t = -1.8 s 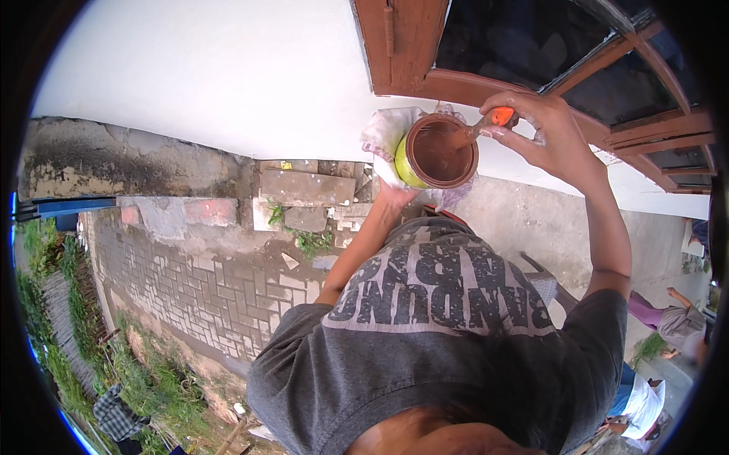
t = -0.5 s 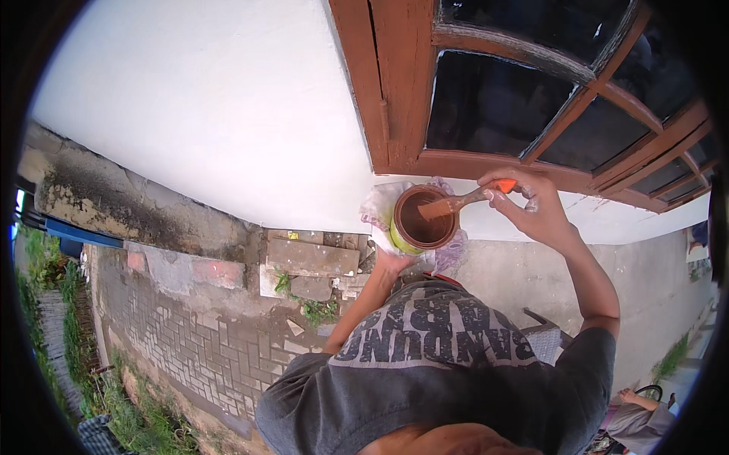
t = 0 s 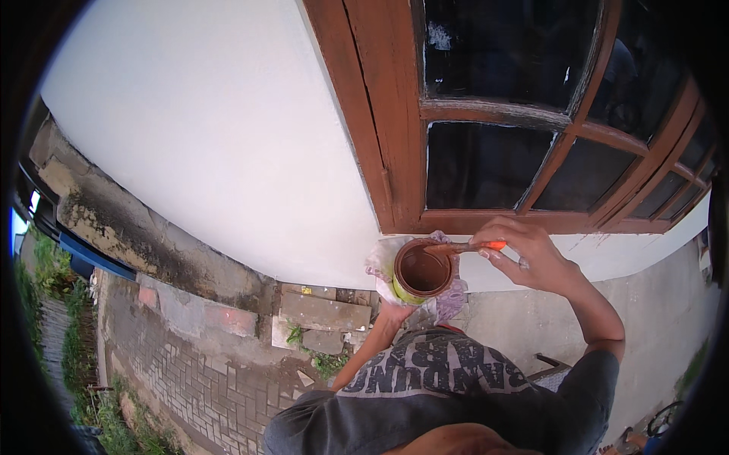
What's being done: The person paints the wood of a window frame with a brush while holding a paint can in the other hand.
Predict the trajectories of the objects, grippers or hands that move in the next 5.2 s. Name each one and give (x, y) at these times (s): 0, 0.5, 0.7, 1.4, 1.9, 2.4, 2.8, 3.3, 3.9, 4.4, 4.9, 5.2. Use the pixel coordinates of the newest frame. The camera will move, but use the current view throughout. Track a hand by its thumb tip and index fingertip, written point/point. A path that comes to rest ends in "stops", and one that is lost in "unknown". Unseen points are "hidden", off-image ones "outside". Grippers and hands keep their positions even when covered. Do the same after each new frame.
paintbrush with orange handle tip: (465, 247) (461, 258) (465, 222) hidden hidden hidden outside outside hidden (416, 3) hidden hidden
lime-green can of brown paint: (420, 273) (421, 264) (423, 264) (419, 229) (434, 256) (434, 264) (430, 263) stops
white and purple rag: (382, 267) (381, 262) (380, 259) (365, 230) (382, 246) (384, 250) (380, 253) stops
left hand: (391, 261)/(416, 250) (395, 255)/(422, 242) (391, 265)/(416, 253) (370, 225)/(406, 213) (379, 244)/(414, 236) (385, 252)/(421, 244) (381, 256)/(412, 247) (382, 257)/(415, 251) (380, 255)/(411, 248) (376, 256)/(408, 248) (379, 255)/(410, 242) (380, 254)/(414, 243)
right hand: (487, 256)/(478, 242) (488, 267)/(476, 253) (491, 212)/(491, 198) unknown

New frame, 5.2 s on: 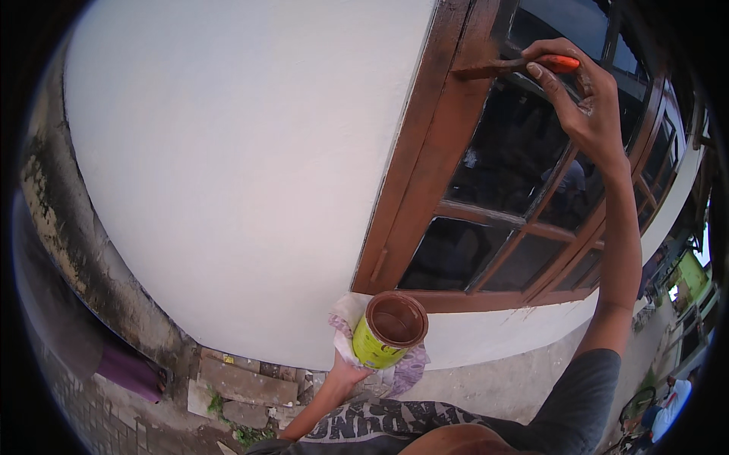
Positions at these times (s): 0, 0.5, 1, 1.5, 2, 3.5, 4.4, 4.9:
paintbrush with orange handle tip: (515, 66) (509, 24) outside (534, 115) (533, 57) outside (617, 7) (528, 9)
left hand: (346, 321)/(376, 312) (379, 359)/(366, 315) (383, 362)/(362, 314) (349, 323)/(374, 313) unknown
right hand: (534, 71)/(529, 54) (525, 44)/(518, 25) outside (551, 129)/(552, 111) (543, 80)/(542, 60) outside (593, 1)/outside (542, 5)/outside

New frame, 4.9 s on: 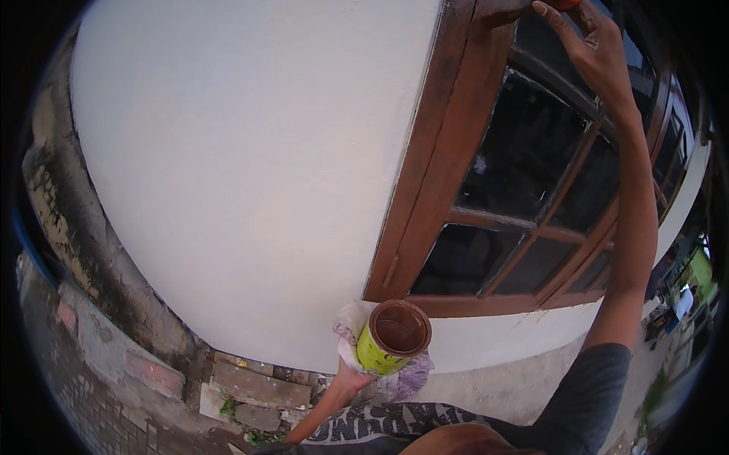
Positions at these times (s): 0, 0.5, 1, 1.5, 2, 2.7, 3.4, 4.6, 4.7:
paintbrush with orange handle tip: (526, 10) (535, 34) (526, 76) (512, 61) (511, 39) outside (556, 37) hidden hidden
right hand: (541, 5)/outside (545, 42)/(538, 25) (542, 75)/(536, 61) (529, 62)/(522, 41) (523, 33)/(519, 21) unknown

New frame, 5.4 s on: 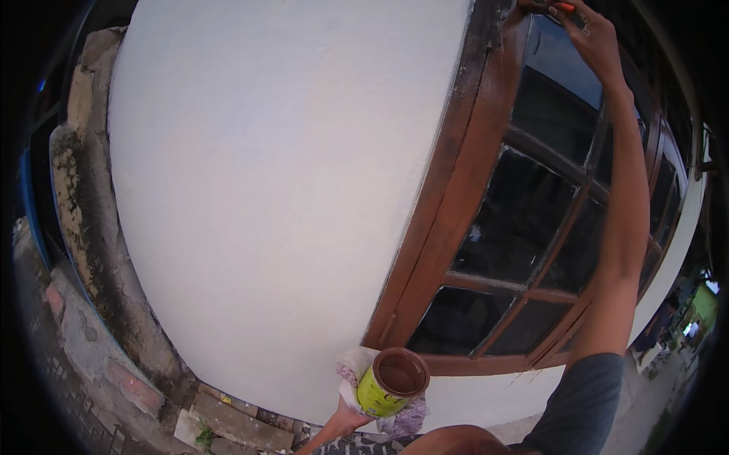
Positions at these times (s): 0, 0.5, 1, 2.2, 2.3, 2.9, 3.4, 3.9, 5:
paintbrush with orange handle tip: (543, 7) (553, 33) (560, 19) hidden hidden hidden (519, 84) (531, 176) (413, 384)
lime-green can of brown paint: (393, 382) (394, 383) (391, 381) (393, 381) (391, 381) (387, 384) (382, 389) (376, 394) (372, 400)
white and purple rag: (349, 373) (351, 371) (349, 369) (349, 371) (347, 372) (342, 374) (338, 377) (333, 380) (330, 381)
left hand: (354, 371)/(381, 367) (389, 408)/(379, 367) (383, 394)/(377, 360) (384, 392)/(378, 362) (384, 393)/(377, 363) (381, 402)/(374, 368) (344, 376)/(372, 374) (340, 376)/(367, 374) (337, 384)/(362, 382)
right hand: (564, 9)/outside (565, 23)/(565, 18) (573, 11)/(575, 5) outside outside outside (542, 91)/(531, 77) (543, 190)/(548, 169) (431, 386)/(421, 379)

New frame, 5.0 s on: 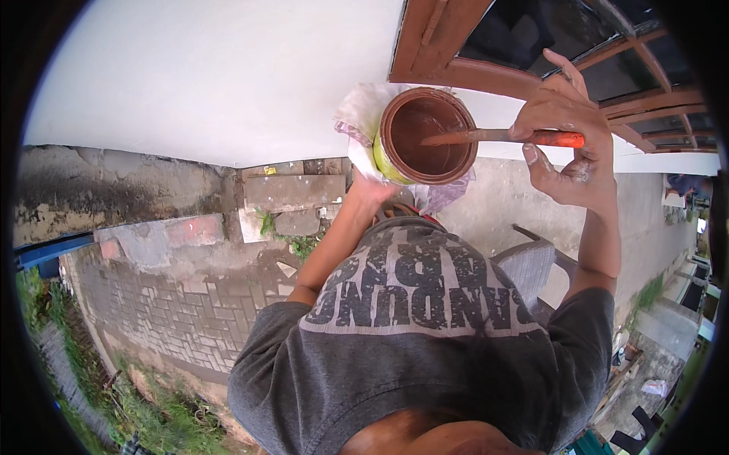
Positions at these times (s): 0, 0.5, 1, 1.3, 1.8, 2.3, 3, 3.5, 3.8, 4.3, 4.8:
paintbrush with orange handle tip: (501, 135) (487, 133) (525, 138) (531, 126) (559, 129) (534, 90) hidden hidden hidden hidden hidden
lime-green can of brown paint: (424, 139) (428, 145) (433, 143) (436, 139) (445, 130) (437, 116) (430, 83) (436, 101) (436, 103) stops
white and purple rag: (359, 119) (362, 121) (369, 117) (373, 113) (382, 107) (374, 107) (361, 98) (369, 101) (366, 103) stops
left hand: (369, 122)/(405, 113) (373, 124)/(407, 115) (378, 122)/(416, 115) (380, 116)/(418, 111) (388, 103)/(427, 95) (389, 97)/(427, 85) (366, 75)/(416, 60) (374, 92)/(418, 77) (376, 96)/(416, 80) (372, 100)/(413, 85) (382, 102)/(406, 82)
right hand: (531, 145)/(518, 131) (515, 147)/(504, 131) (549, 148)/(541, 134) (556, 126)/(553, 121) (593, 147)/(582, 133) (559, 89)/(555, 83) unknown

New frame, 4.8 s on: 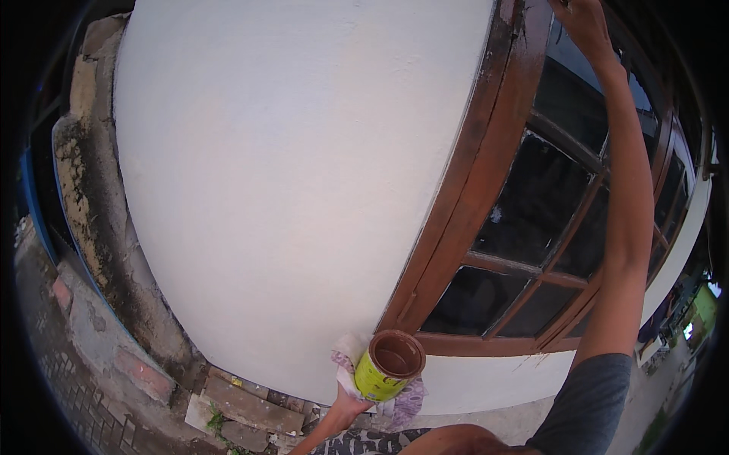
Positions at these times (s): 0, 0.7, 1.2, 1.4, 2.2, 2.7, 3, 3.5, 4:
paintbrush with orange handle tip: hidden (533, 19) (532, 27) (506, 87) (526, 79) (526, 77) (535, 69) (539, 69) (521, 73)
right hand: outside (534, 20)/(537, 15) (535, 36)/(533, 26) (516, 105)/(506, 92) (544, 79)/(539, 68) (544, 79)/(540, 67) (555, 69)/(550, 56) (555, 68)/(552, 60) (530, 84)/(530, 71)

